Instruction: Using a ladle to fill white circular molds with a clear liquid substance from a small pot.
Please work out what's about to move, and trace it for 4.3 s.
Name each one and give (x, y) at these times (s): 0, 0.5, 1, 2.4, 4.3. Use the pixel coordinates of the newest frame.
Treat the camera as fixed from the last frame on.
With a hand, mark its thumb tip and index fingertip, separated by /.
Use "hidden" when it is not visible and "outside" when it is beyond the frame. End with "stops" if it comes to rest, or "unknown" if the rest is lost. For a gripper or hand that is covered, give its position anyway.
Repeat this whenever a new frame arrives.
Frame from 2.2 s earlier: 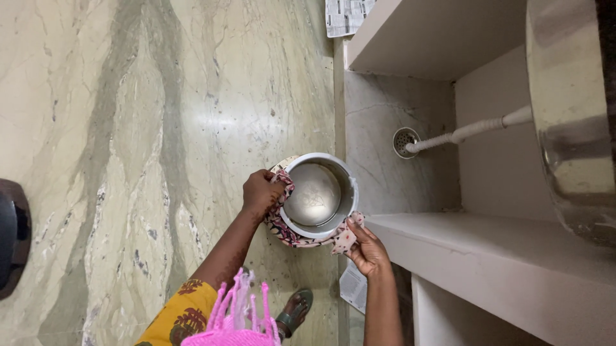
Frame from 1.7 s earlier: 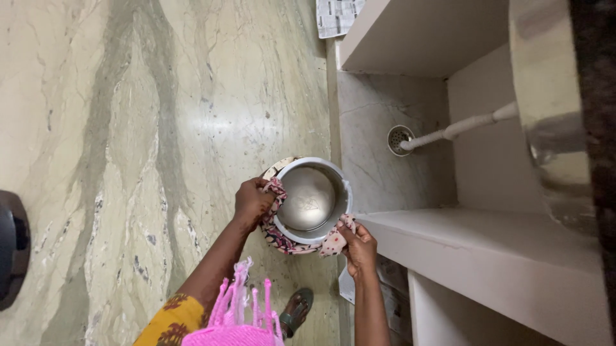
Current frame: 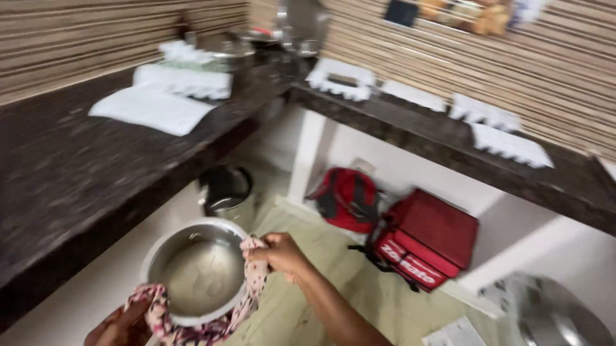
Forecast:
small steel pot: (199, 271) (360, 151) (435, 105) hidden hidden
pink floral cloth: (197, 325) (357, 180) (427, 129) (292, 146) hidden
left hand: (131, 324)/(146, 318) (329, 145)/(331, 147) (407, 104)/(408, 109) (295, 144)/(281, 140) unknown
right hand: (248, 251)/(250, 249) (393, 152)/(393, 154) (461, 111)/(460, 117) (303, 155)/(290, 146) unknown

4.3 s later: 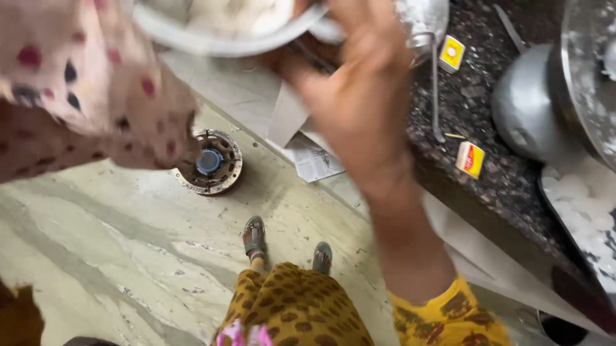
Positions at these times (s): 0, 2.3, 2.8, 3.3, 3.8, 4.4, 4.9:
pink floral cloth: (91, 91) outside outside outside outside outside outside
left hand: (84, 47)/(66, 17) outside unknown
right hand: (273, 49)/(299, 15) outside unknown

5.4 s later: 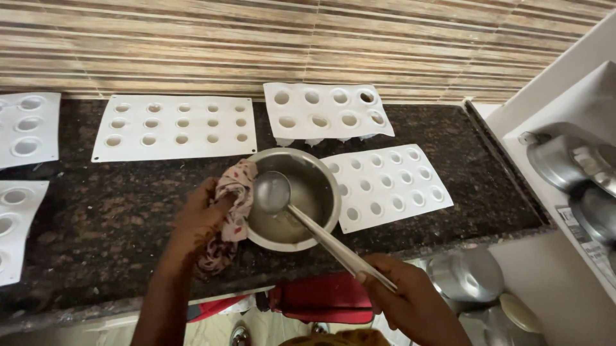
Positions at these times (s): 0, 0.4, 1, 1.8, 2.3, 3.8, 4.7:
small steel pot: (289, 200) (298, 203) (296, 199) (285, 196) (274, 187) stops
pink floral cloth: (231, 211) (248, 208) (242, 208) (232, 208) (221, 204) (206, 212) (204, 212)
long steel ladle: (316, 231) (332, 228) (336, 235) (361, 218) (396, 195) (391, 190) (391, 183)
left hand: (233, 194)/(230, 187) (251, 193)/(248, 189) (246, 191)/(244, 188) (229, 188)/(231, 188) (213, 184)/(216, 184) (192, 199)/(197, 192) (188, 204)/(194, 200)
right hand: (359, 275)/(355, 269) (368, 268)/(365, 266) (397, 268)/(386, 276) (424, 259)/(415, 267) (449, 235)/(438, 242) (430, 220)/(423, 222) (435, 220)/(427, 221)

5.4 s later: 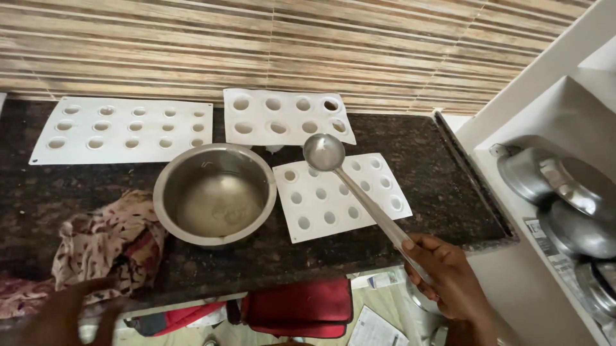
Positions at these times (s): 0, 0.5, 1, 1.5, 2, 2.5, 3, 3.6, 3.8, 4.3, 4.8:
pink floral cloth: (108, 248) (108, 248) (108, 248) (108, 248) (108, 248) (108, 248) (108, 248) (108, 248) (125, 232) (146, 227) (149, 224)
long steel ladle: (361, 197) (293, 212) (249, 224) (250, 221) (255, 221) (255, 221) (255, 221) (255, 221) (256, 222) (267, 223) (285, 224)
left hand: (147, 294)/(138, 284) (289, 274)/(285, 248) (295, 247)/(297, 237) (299, 236)/(295, 229) (297, 234)/(290, 221) (298, 239)/(289, 222) (297, 241)/(289, 227) (239, 300)/(236, 289) (142, 241)/(132, 228) (124, 213)/(123, 207) (128, 217)/(119, 210)
right hand: (408, 242)/(396, 243) (358, 246)/(343, 247) (297, 242)/(274, 236) (305, 215)/(292, 226) (275, 157)/(272, 160) (275, 162)/(273, 160) (274, 161)/(275, 160) (291, 209)/(294, 231) (275, 228)/(282, 244) (288, 253)/(285, 253) (327, 264)/(315, 263)

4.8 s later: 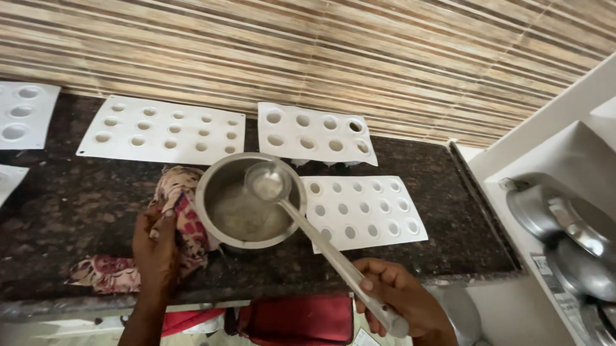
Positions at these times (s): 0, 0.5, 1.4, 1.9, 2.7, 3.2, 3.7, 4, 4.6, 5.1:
long steel ladle: (314, 235) (380, 220) (378, 226) (376, 225) (300, 230) (286, 214) (282, 227) (298, 225) (380, 209) (379, 212)
left hand: (170, 215)/(161, 207) (168, 216)/(165, 213) (167, 217)/(166, 213) (168, 216)/(165, 214) (171, 217)/(172, 213) (169, 220)/(173, 213) (170, 220)/(170, 214) stops
right hand: (362, 277)/(346, 275) (411, 261)/(401, 255) (395, 265)/(391, 261) (393, 268)/(392, 261) (327, 255)/(321, 254) (321, 237)/(324, 239) (324, 252)/(335, 264) (351, 259)/(360, 272) (419, 248)/(423, 264) (411, 244)/(417, 262)

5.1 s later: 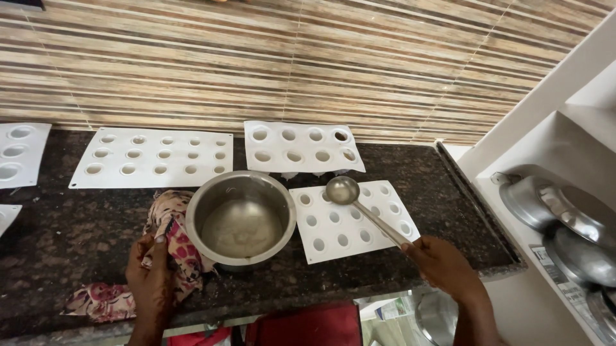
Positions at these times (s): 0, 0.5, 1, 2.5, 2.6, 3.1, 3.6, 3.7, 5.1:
long steel ladle: (372, 216) (370, 215) (369, 214) (387, 212) (387, 212) (387, 213) (310, 226) (302, 229) (269, 232)
right hand: (403, 245)/(412, 262) (400, 241)/(411, 257) (401, 240)/(411, 256) (414, 245)/(426, 250) (414, 245)/(425, 249) (420, 249)/(424, 256) (362, 251)/(371, 254) (342, 245)/(355, 242) (315, 239)/(328, 247)

